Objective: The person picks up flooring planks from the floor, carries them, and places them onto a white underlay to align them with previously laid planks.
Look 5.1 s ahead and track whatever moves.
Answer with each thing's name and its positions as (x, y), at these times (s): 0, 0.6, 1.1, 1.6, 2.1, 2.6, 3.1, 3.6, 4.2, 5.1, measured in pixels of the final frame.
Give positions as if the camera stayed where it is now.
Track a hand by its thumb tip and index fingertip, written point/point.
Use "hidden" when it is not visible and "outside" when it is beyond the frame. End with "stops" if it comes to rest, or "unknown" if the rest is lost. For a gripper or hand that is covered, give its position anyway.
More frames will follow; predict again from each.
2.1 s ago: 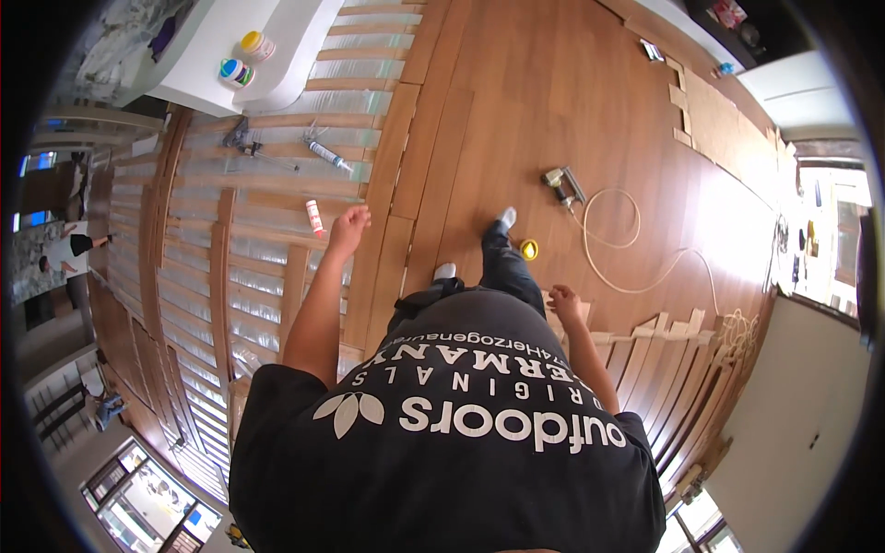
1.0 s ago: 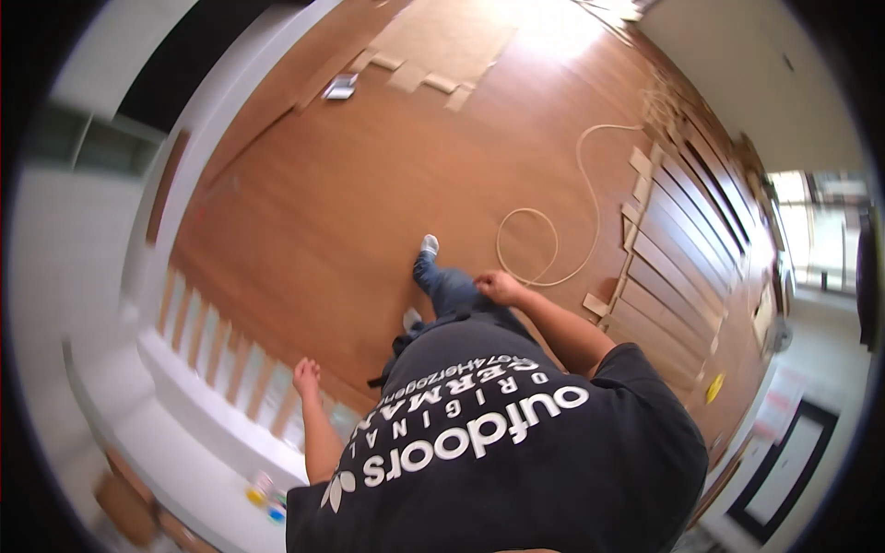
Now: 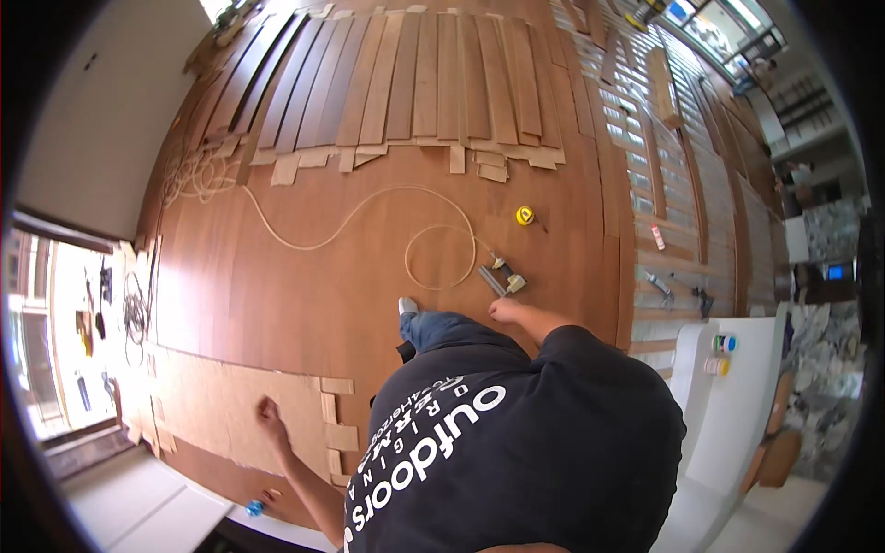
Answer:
right hand: (491, 319)/(488, 316) (443, 246)/(441, 246) (432, 291)/(434, 291) (433, 318)/(433, 316) (442, 337)/(441, 336) (429, 320)/(430, 319) (425, 311)/(426, 310) (426, 346)/(427, 344) (421, 335)/(422, 333) (419, 334)/(420, 331)

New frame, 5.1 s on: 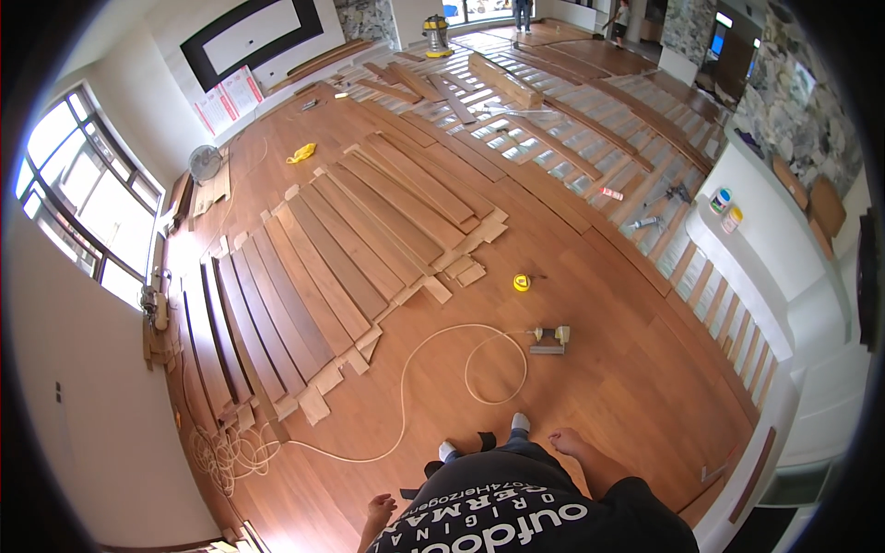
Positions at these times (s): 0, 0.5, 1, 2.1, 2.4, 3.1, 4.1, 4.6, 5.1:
left hand: (393, 499)/(391, 494) (395, 499)/(393, 494) (393, 493)/(392, 489) (443, 457)/(442, 454) (481, 425)/(480, 422) (567, 284)/(566, 285) (586, 213)/(581, 217) (596, 140)/(596, 143) (609, 143)/(606, 143)
right hand: (551, 439)/(549, 436) (554, 438)/(552, 436) (553, 438)/(553, 435) (605, 443)/(603, 444) (634, 408)/(631, 408) (665, 382)/(662, 382) (670, 197)/(669, 200) (690, 193)/(689, 195) (670, 121)/(670, 124)

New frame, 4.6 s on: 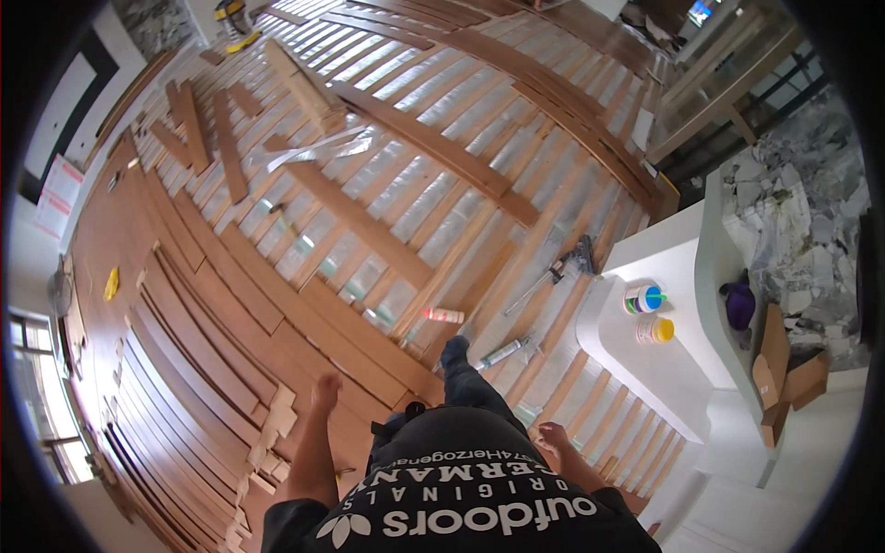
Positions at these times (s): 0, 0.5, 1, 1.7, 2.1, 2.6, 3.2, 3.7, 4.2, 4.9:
left hand: (350, 384)/(352, 388) (391, 347)/(385, 346) (430, 72)/(430, 75) (468, 89)/(468, 94) (457, 20)/(455, 23) (468, 12)/(468, 17) outside outside outside outside
right hand: (550, 435)/(549, 431) (564, 222)/(562, 225) (567, 242)/(566, 241) (577, 41)/(576, 44) (554, 50)/(554, 53) (543, 21)/(543, 24) outside (535, 1)/(535, 4) outside outside

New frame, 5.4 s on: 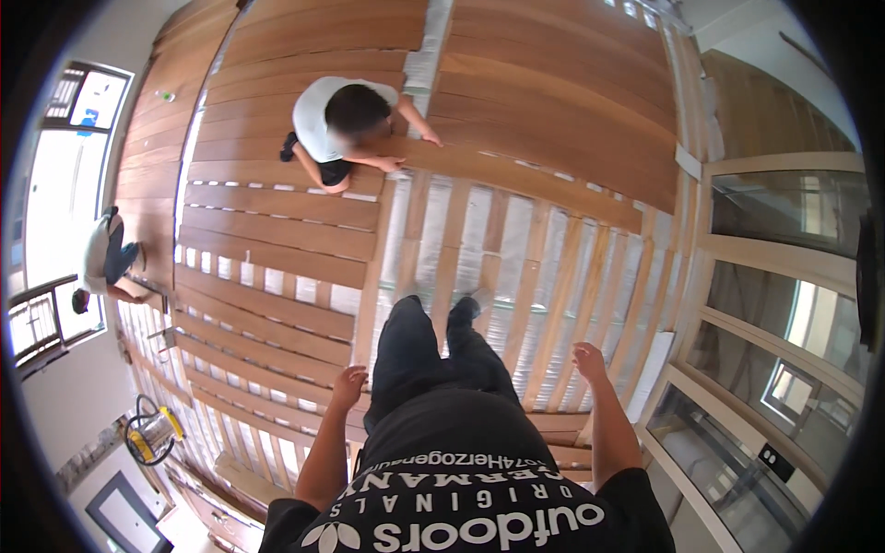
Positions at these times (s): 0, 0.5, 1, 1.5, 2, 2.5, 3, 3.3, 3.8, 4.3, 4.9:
left hand: (363, 373)/(366, 369) (375, 321)/(377, 318) (461, 246)/(462, 242) (523, 339)/(521, 337) (576, 234)/(572, 231) (572, 320)/(568, 318) (628, 287)/(624, 286) (631, 234)/(626, 233) (692, 205)/(687, 203) (704, 143)/(701, 143) (713, 162)/(710, 160)
right hand: (576, 349)/(572, 345) (576, 344)/(572, 341) (603, 356)/(599, 353) (696, 292)/(692, 288) (688, 296)/(683, 295) (712, 272)/(708, 270) (720, 289)/(716, 288) (721, 300)/(717, 298) (745, 239)/(742, 239) (731, 174)/(730, 171) (686, 171)/(685, 166)

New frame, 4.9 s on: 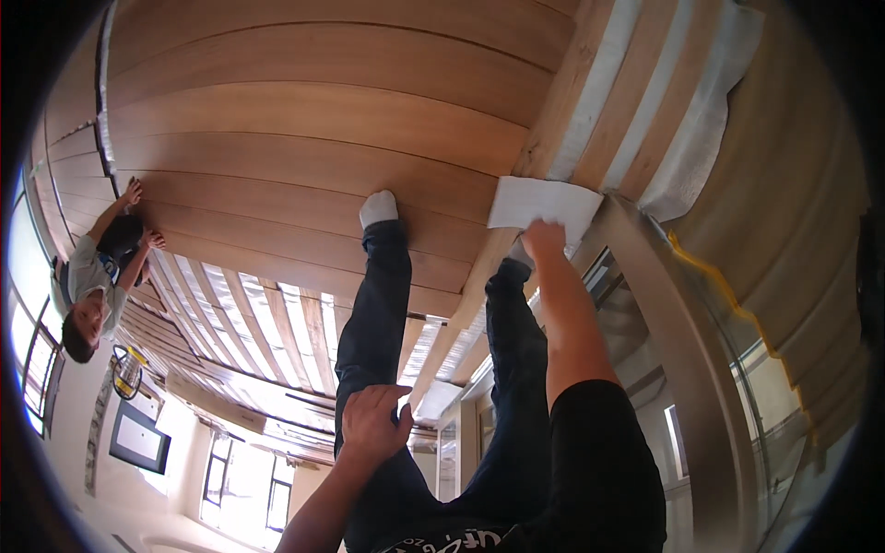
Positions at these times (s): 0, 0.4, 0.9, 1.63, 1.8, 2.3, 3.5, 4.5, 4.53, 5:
left hand: (405, 406)/(407, 391) (402, 404)/(405, 389) (393, 406)/(396, 388) (383, 416)/(386, 408) (383, 422)/(385, 414) (366, 407)/(371, 393) (340, 458)/(335, 449) (333, 428)/(336, 422) (335, 428)/(337, 422) (347, 432)/(349, 428)
right hand: (526, 224)/(539, 205) (506, 146)/(522, 134) (492, 149)/(510, 148) (503, 149)/(512, 153) (503, 151)/(508, 156) (485, 184)/(495, 176) (466, 259)/(475, 256) (490, 199)/(516, 192) (489, 200)/(514, 192) (509, 114)/(530, 121)

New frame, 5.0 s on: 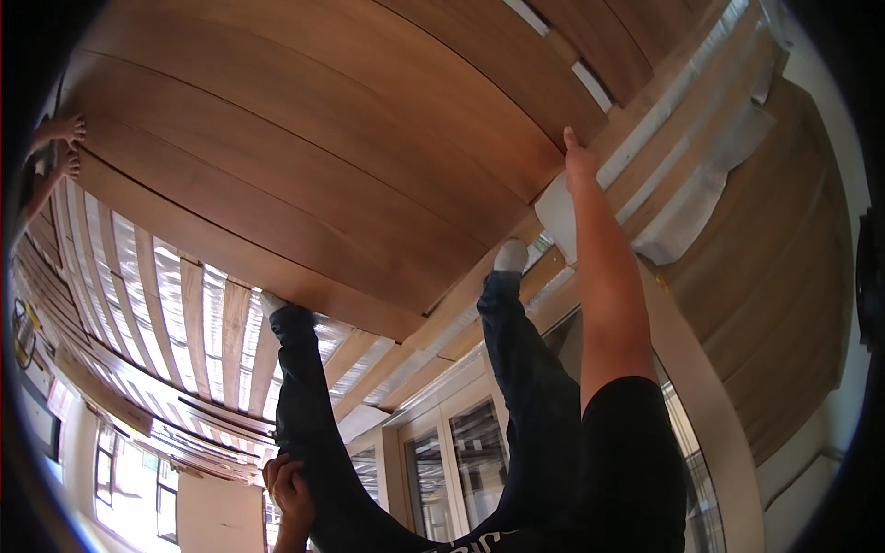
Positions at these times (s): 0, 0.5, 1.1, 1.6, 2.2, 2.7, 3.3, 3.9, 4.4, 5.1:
light honey-brown flooring plank: (401, 62) (376, 78) (352, 61) (378, 77) (444, 96) outside outside hidden hidden hidden
medium brown flooring plank: (353, 105) (353, 105) (353, 105) (353, 105) (360, 154) (286, 115) (258, 85) (68, 143) stops
left hand: (295, 475)/(297, 469) (301, 477)/(302, 470) (300, 478)/(303, 473) (303, 478)/(308, 472) (454, 225)/(445, 217) (432, 233)/(438, 233) (441, 202)/(449, 209) outside/(236, 480) unknown
right hand: (569, 126)/(575, 140) (534, 155)/(563, 133) (536, 168)/(547, 146) (548, 172)/(557, 151) (568, 194)/(566, 170) (627, 186)/(618, 157) (684, 277)/(672, 229) outside/(629, 525) (599, 517)/(623, 490) (156, 523)/(148, 511)

